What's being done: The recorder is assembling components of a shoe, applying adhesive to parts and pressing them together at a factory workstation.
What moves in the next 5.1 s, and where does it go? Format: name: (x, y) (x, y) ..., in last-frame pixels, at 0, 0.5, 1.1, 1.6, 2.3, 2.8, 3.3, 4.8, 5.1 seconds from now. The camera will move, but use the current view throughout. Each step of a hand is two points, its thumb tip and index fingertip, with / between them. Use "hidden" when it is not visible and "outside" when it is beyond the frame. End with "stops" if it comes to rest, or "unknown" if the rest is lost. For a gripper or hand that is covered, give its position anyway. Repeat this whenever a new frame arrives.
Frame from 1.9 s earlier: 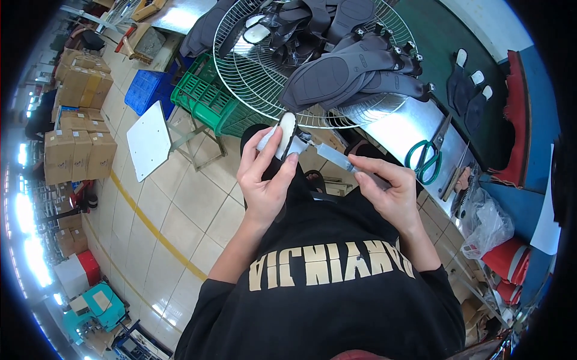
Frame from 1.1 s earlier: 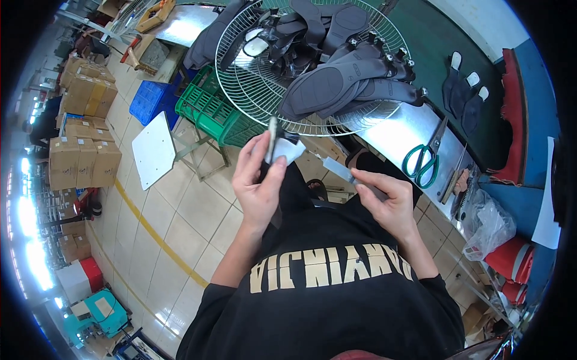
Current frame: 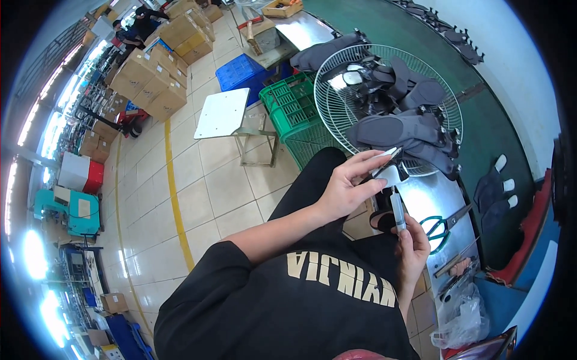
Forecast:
clear glue syringe: (398, 213) (421, 237) (429, 237) (442, 239) (451, 249) stops
white sponge block: (389, 176) (414, 180) (427, 194) (453, 207) (469, 220) stops
black heeled shoe sole: (368, 178) (402, 185) (425, 187) (425, 184) (403, 171) (411, 178) (423, 172) (488, 180) (490, 176)
left hand: (381, 185)/(389, 158) (411, 182)/(416, 167) (432, 194)/(444, 177) (442, 193)/(453, 180) (420, 153)/(429, 152) (425, 151)/(431, 152) (403, 189)/(409, 185) (340, 87)/(342, 82) (333, 72)/(336, 65)
right hand: (403, 231)/(405, 216) (421, 257)/(426, 243) (428, 256)/(433, 244) (442, 253)/(444, 242) (448, 260)/(458, 252) (405, 225)/(423, 201) (409, 207)/(417, 192) (485, 193)/(496, 185) (465, 195)/(473, 179)

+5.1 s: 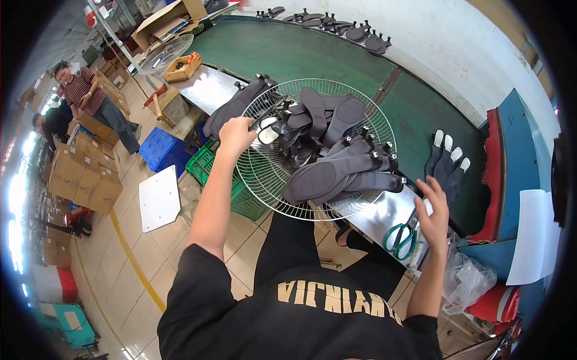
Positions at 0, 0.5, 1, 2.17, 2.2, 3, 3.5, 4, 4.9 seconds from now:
black heeled shoe sole: (254, 124) (372, 208) (377, 236) (361, 235) (362, 236) (361, 246) (364, 243) (366, 241) (380, 220)
left hand: (251, 133)/(251, 123) (327, 233)/(344, 215) (373, 243)/(379, 220) (361, 234)/(372, 214) (363, 234)/(373, 215) (365, 236)/(378, 229) (372, 235)/(375, 232) (369, 236)/(373, 236) (352, 241)/(358, 222)
right hand: (418, 201)/(421, 183) (386, 222)/(400, 182) (385, 244)/(382, 245) (367, 239)/(370, 231) (368, 239)/(371, 232) (360, 249)/(366, 241) (372, 244)/(377, 240) (368, 245)/(374, 236) (367, 233)/(368, 223)

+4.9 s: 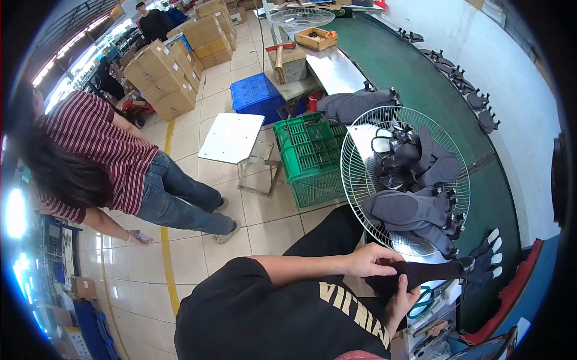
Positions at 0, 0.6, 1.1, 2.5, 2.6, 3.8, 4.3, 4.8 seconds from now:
black heeled shoe sole: (422, 272) (438, 262) (441, 266) (448, 271) (465, 276) (472, 250) (397, 101) (356, 92)
left hand: (393, 276)/(406, 263) (334, 257)/(322, 256) (335, 256)/(325, 253) (336, 252)/(324, 249) (340, 248)/(328, 246) (344, 262)/(340, 262) (357, 135)/(358, 114) (324, 96)/(321, 91)
right hand: (404, 276)/(409, 268) (429, 267)/(433, 259) (429, 273)/(436, 261) (440, 275)/(454, 271) (452, 281)/(469, 275) (463, 276)/(472, 259) (431, 256)/(450, 229) (425, 291)/(427, 278)

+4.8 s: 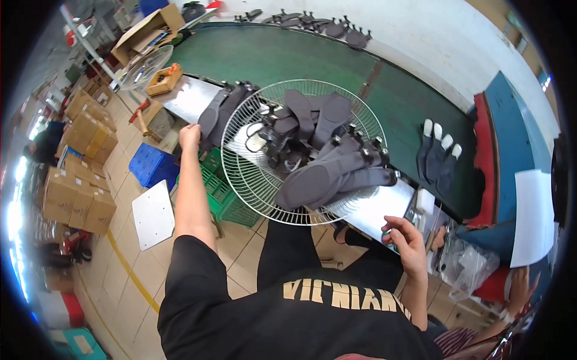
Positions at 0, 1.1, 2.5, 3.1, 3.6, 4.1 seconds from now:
black heeled shoe sole: (300, 112) (357, 213) (359, 242) (356, 244) (357, 245) (361, 245)
left hand: (200, 127)/(196, 124) (370, 230)/(356, 207) (358, 239)/(357, 238) (362, 235)/(355, 252) (360, 236)/(363, 241) (359, 239)/(366, 228)
right hand: (393, 231)/(387, 219) (372, 263)/(414, 205) (366, 246)/(375, 226) (364, 249)/(375, 235) (361, 250)/(375, 239) (361, 249)/(378, 246)

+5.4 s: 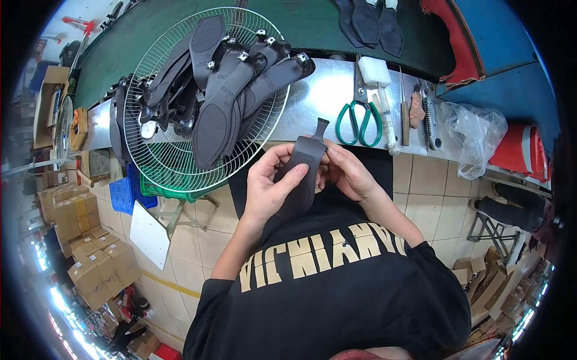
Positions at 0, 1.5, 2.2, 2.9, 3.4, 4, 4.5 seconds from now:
black heeled shoe sole: (301, 173) (125, 116) (115, 127) stops
black heeled shoe sole: (169, 69) (169, 69) (140, 56) (278, 143) (304, 147) (305, 166) (294, 177)
left hand: (304, 169)/(302, 151) (125, 114)/(113, 111) (133, 79)/(127, 72) (263, 138)/(241, 90) (304, 153)/(307, 122) (307, 166)/(307, 157) (301, 163)/(311, 163)
right hand: (330, 149)/(308, 139) (324, 159)/(312, 147) (316, 179)/(303, 170) (303, 174)/(301, 130) (323, 162)/(328, 154) (326, 176)/(326, 162) (324, 171)/(319, 151)

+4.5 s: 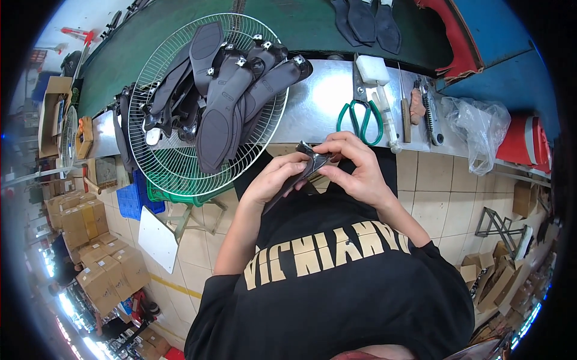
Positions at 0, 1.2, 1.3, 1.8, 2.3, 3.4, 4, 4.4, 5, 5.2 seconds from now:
black heeled shoe sole: (294, 177) (95, 125) (101, 114) (93, 147) (93, 147) hidden hidden hidden hidden hidden
black heeled shoe sole: (170, 84) (170, 84) (170, 84) (169, 86) (65, 199) (334, 171) (324, 189) (333, 185) (330, 166) (330, 157)
left hand: (302, 163)/(313, 163) (123, 121)/(104, 118) (119, 113)/(107, 114) (170, 120)/(156, 108) (57, 206)/(58, 173) (310, 140)/(324, 147) (294, 167)/(305, 166) (298, 184)/(305, 175) (303, 159)/(304, 156) (299, 141)/(298, 150)
right hand: (324, 170)/(319, 151) (331, 157)/(321, 131) (330, 167)/(319, 146) (324, 167)/(313, 150) (321, 171)/(308, 157) (330, 182)/(336, 136) (327, 206)/(338, 157) (325, 201)/(324, 186) (319, 180)/(317, 163) (321, 174)/(328, 137)

